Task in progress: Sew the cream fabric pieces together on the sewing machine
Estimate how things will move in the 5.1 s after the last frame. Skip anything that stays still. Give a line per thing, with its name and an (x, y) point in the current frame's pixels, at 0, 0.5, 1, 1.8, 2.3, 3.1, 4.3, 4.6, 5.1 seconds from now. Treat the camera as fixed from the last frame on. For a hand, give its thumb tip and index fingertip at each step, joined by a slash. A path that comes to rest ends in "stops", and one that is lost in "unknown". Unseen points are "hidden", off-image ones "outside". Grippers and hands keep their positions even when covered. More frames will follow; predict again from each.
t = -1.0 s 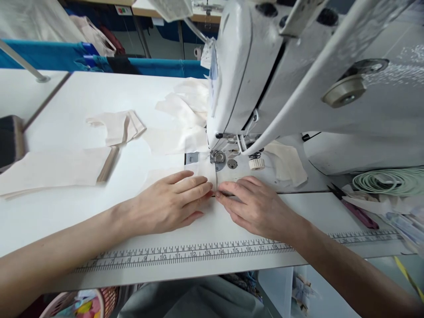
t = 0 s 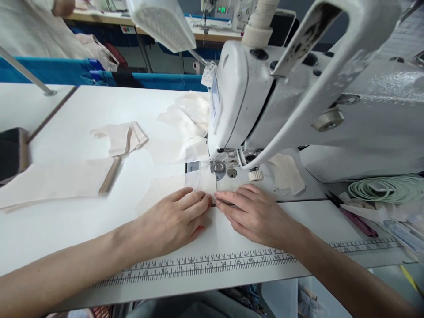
stitched cream fabric panel: (185, 184) (185, 172) (185, 163) (185, 157) (185, 154) (191, 153) (182, 160) stops
left hand: (206, 221)/(208, 212) (205, 206)/(212, 192) (204, 193)/(210, 182) (205, 188)/(209, 179) (204, 184)/(211, 172) (190, 148)/(196, 141) (113, 129)/(117, 132) (114, 147)/(115, 147) (117, 147)/(118, 148)
right hand: (229, 212)/(215, 203) (228, 199)/(214, 190) (228, 187)/(215, 178) (228, 185)/(218, 176) (236, 168)/(241, 175) (239, 177)/(235, 177) unknown

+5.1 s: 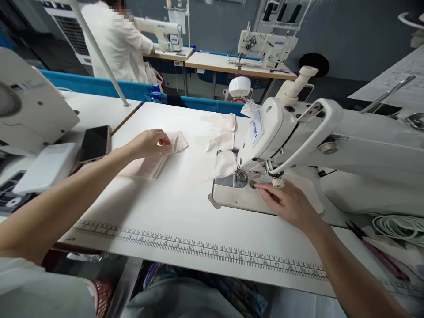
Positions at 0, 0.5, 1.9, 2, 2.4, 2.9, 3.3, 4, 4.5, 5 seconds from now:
small sheer cream fabric piece: (170, 140) (170, 140) (225, 202) (228, 203) stops
long cream fabric panel: (142, 167) (142, 167) (142, 167) (142, 167) (142, 167) (142, 167) (143, 167) (136, 170) (133, 167) (161, 199)
left hand: (169, 147)/(167, 148) (168, 142)/(166, 145) (218, 206)/(227, 196) (220, 213)/(232, 201) (220, 212)/(230, 201) (176, 194)/(186, 184) (149, 173)/(149, 172) (149, 178)/(149, 174) (144, 174)/(148, 175) (181, 226)/(183, 222)
right hand: (262, 190)/(254, 189) (262, 191)/(254, 187) (244, 216)/(235, 209) (242, 223)/(234, 218) (239, 234)/(230, 225) (250, 207)/(239, 200) stops

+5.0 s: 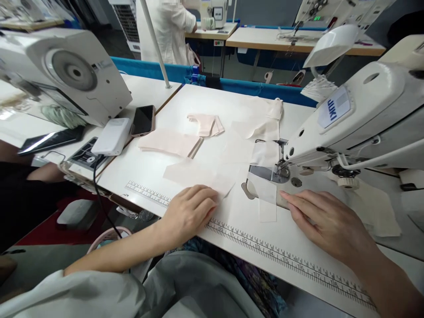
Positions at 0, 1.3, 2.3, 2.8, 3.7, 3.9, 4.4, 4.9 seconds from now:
long cream fabric panel: (200, 177) (201, 204) (183, 190) (184, 191) (237, 215) (249, 197) (257, 189) (260, 189)
left hand: (215, 207)/(217, 203) (208, 243)/(213, 213) (180, 223)/(184, 197) (188, 236)/(195, 216) (249, 201)/(241, 207) (268, 189)/(261, 192) (269, 181)/(263, 183) (272, 181)/(263, 182)
right hand: (292, 207)/(280, 195) (261, 226)/(243, 209) (201, 193)/(193, 184) (208, 187)/(195, 181) (261, 243)/(242, 235) (273, 228)/(255, 217) (276, 218)/(263, 216) (277, 217)/(264, 216)

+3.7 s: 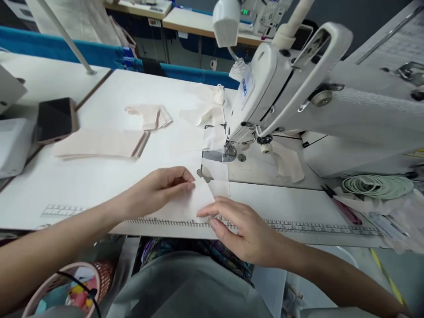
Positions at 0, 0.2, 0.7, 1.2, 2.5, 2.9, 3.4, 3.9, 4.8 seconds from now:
long cream fabric panel: (184, 201) (192, 185) (197, 182) (199, 182) (197, 178) (197, 176) (197, 176) (197, 176) (196, 172)
left hand: (197, 184)/(194, 193) (217, 169)/(212, 174) (220, 162)/(216, 165) (222, 162)/(216, 165) (194, 159)/(191, 155) (218, 186)/(217, 189) (220, 188)/(217, 191) (219, 191)/(217, 192) (229, 196)/(239, 194)
right hand: (213, 219)/(197, 218) (222, 202)/(209, 198) (227, 192)/(217, 194) (229, 192)/(219, 194) (235, 177)/(225, 168) (239, 176)/(225, 167) (238, 175)/(226, 167) (238, 175)/(226, 167) (309, 161)/(303, 161)

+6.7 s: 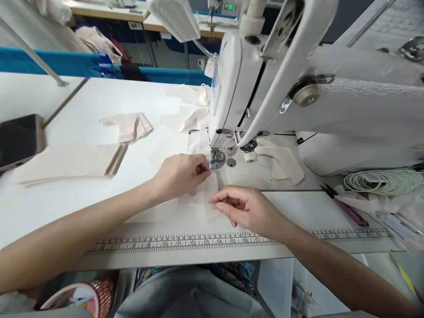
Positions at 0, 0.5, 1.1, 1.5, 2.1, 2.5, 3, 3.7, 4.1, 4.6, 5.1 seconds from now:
long cream fabric panel: (182, 196) (182, 196) (182, 196) (182, 196) (177, 188) (177, 184) (180, 185) (180, 183) (182, 176) (182, 172) (181, 172)
small curved cream fabric piece: (202, 192) (205, 188) (206, 187) (205, 188) (201, 188) (202, 187) (209, 188) (210, 186) (211, 178) (210, 173) (211, 173)
left hand: (205, 171)/(203, 174) (204, 170)/(203, 173) (206, 171)/(204, 173) (206, 171)/(203, 173) (200, 152)/(200, 152) (180, 136)/(183, 129) (209, 199)/(213, 184) (211, 197)/(210, 182) (209, 187)/(209, 176) (208, 182)/(210, 172) (209, 181)/(209, 172)
right hand: (216, 205)/(210, 205) (217, 200)/(213, 204) (218, 198)/(216, 205) (218, 193)/(214, 179) (216, 194)/(212, 180) (217, 194)/(213, 180) (217, 192)/(214, 180) (217, 195)/(214, 180) (217, 183)/(213, 171) (217, 179)/(213, 167) (218, 177)/(213, 166)

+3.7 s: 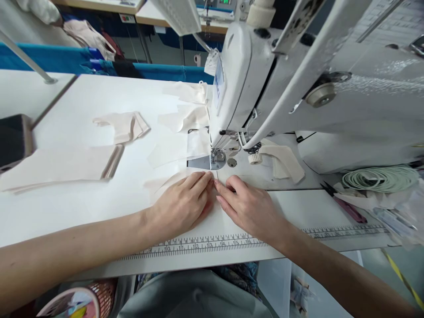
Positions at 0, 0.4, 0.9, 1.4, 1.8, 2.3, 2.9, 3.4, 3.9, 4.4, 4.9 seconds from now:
long cream fabric panel: (180, 185) (182, 177) (182, 173) (181, 172) (181, 170) stops
small curved cream fabric piece: (212, 188) (212, 180) (212, 175) (212, 175) (212, 174) (213, 173) (212, 173) (209, 172) stops
left hand: (213, 199)/(211, 184) (211, 189)/(210, 177) (209, 184)/(211, 172) (210, 183)/(210, 173) (210, 183)/(211, 169) (209, 181)/(212, 168) (209, 182)/(214, 166) (210, 191)/(212, 188) (210, 187)/(211, 188) (211, 185)/(212, 186) (211, 190)/(215, 188)
right hand: (219, 196)/(215, 181) (219, 184)/(214, 172) (219, 180)/(213, 167) (219, 178)/(214, 167) (219, 177)/(215, 166) (223, 172)/(219, 164) (236, 157)/(241, 163) (230, 182)/(224, 182) (225, 190)/(222, 189) (226, 187)/(221, 189) (226, 191)/(225, 195)

